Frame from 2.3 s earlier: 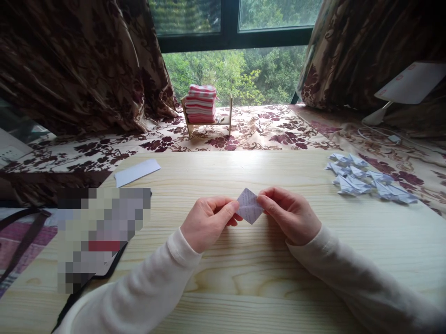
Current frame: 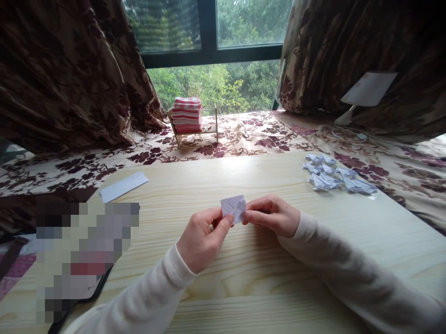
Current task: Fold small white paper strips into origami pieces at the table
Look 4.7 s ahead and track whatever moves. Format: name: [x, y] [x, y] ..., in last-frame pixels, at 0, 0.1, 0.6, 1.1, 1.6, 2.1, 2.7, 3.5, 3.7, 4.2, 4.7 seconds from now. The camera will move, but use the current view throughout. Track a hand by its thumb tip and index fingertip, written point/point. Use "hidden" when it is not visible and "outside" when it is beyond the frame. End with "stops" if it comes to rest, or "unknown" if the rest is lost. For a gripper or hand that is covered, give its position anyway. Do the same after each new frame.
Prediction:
small white folded origami paper: [233, 209] [227, 208] [229, 210] [230, 215] [234, 207] [232, 209] [233, 209] [225, 208] [225, 209] [223, 217] [214, 201]
left hand: [230, 217]/[230, 229] [226, 215]/[225, 228] [231, 223]/[235, 218] [227, 224]/[233, 231] [223, 219]/[228, 205] [224, 216]/[229, 204] [223, 216]/[231, 204] [214, 203]/[217, 207] [216, 205]/[216, 213] [221, 205]/[224, 213] [216, 202]/[222, 211]
right hand: [247, 211]/[251, 221] [254, 197]/[255, 208] [238, 216]/[229, 201] [234, 215]/[229, 208] [239, 198]/[237, 208] [236, 201]/[236, 210] [236, 199]/[237, 208] [232, 215]/[227, 201] [232, 210]/[227, 206] [229, 215]/[229, 221] [233, 219]/[229, 217]

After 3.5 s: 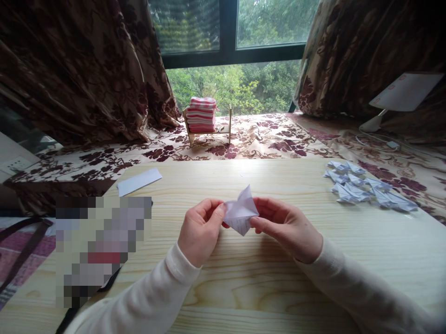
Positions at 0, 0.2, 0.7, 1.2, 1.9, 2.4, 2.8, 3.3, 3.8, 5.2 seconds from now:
small white folded origami paper: [240, 212] [241, 213] [239, 221] [229, 203] [232, 216] [234, 229] [243, 235] [233, 237] [225, 241] [213, 266]
left hand: [229, 205]/[232, 209] [231, 207]/[231, 215] [238, 208]/[240, 217] [232, 204]/[237, 214] [232, 206]/[233, 224] [232, 212]/[229, 232] [240, 220]/[249, 227] [218, 240]/[206, 212] [214, 249]/[209, 217] [202, 245]/[203, 249]
right hand: [249, 220]/[243, 205] [249, 214]/[242, 210] [246, 220]/[244, 226] [249, 224]/[244, 222] [244, 231]/[234, 227] [261, 252]/[251, 250] [246, 248]/[257, 218] [249, 249]/[241, 246] [242, 248]/[244, 238] [228, 252]/[227, 251]

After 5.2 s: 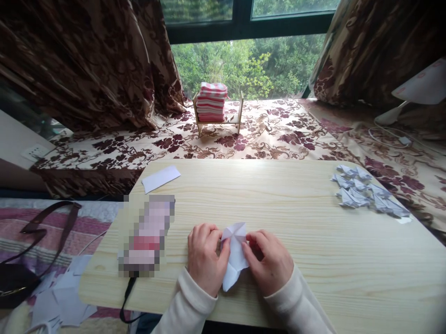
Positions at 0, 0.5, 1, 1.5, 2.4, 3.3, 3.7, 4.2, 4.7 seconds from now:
left hand: [225, 238]/[226, 241] [231, 233]/[226, 240] [231, 234]/[227, 241] [220, 239]/[225, 239] [219, 241]/[223, 243] [223, 239]/[227, 240] [220, 244]/[224, 246] [223, 250]/[229, 243] [223, 242]/[228, 243]
right hand: [246, 243]/[245, 242] [247, 244]/[244, 242] [240, 246]/[237, 244] [238, 246]/[236, 242] [242, 248]/[240, 238] [245, 260]/[230, 241] [243, 259]/[231, 240] [242, 258]/[231, 240] [247, 247]/[253, 245]

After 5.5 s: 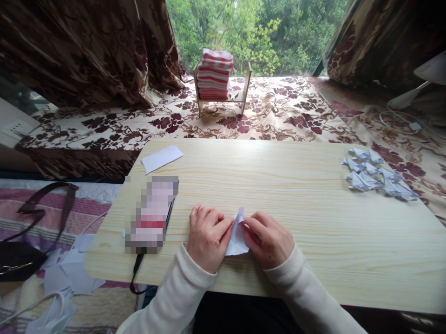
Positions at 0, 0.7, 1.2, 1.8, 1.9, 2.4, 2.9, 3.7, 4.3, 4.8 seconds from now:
left hand: [231, 223]/[237, 221] [230, 225]/[237, 221] [231, 235]/[238, 225] [220, 223]/[229, 222] [221, 217]/[226, 219] [232, 216]/[229, 218] [230, 223]/[237, 214] [238, 243]/[244, 227] [240, 243]/[244, 223] [244, 246]/[244, 225]
right hand: [246, 226]/[239, 224] [246, 231]/[237, 223] [249, 234]/[237, 223] [251, 237]/[237, 226] [253, 236]/[239, 226] [252, 239]/[237, 227] [251, 237]/[242, 235] [254, 235]/[237, 225] [252, 236]/[240, 217] [258, 236]/[243, 226]

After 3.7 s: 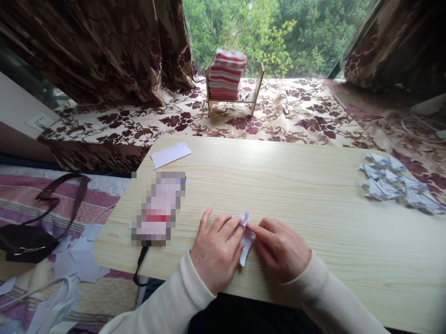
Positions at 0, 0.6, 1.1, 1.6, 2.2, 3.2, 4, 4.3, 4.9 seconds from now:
left hand: [244, 243]/[250, 227] [245, 244]/[250, 224] [249, 247]/[250, 225] [258, 256]/[254, 229] [256, 256]/[251, 227] stops
right hand: [260, 237]/[243, 226] [257, 237]/[246, 217] [264, 238]/[248, 227] [265, 235]/[251, 226] [264, 229]/[249, 220] [257, 226]/[246, 219] [247, 212]/[245, 216] [246, 217]/[246, 220] [244, 218]/[243, 219]

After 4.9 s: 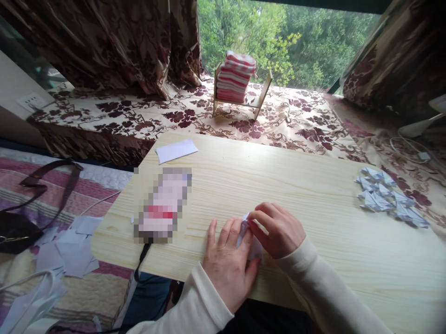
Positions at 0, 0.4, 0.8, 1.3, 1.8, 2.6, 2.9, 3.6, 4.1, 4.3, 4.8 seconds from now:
left hand: [260, 255]/[255, 229] [259, 256]/[256, 230] [250, 253]/[255, 228] [253, 252]/[253, 227] [257, 256]/[254, 227] [258, 255]/[251, 228] [255, 254]/[248, 229] [258, 261]/[256, 233] [257, 263]/[255, 234] [260, 260]/[257, 233] [265, 260]/[253, 229]
right hand: [250, 219]/[248, 220] [251, 217]/[249, 219] [254, 219]/[247, 221] [247, 218]/[244, 220] [251, 225]/[244, 224] [270, 229]/[252, 218] [266, 232]/[251, 221] [260, 229]/[252, 216] [261, 224]/[254, 222] [260, 223]/[253, 220] [263, 226]/[252, 221]

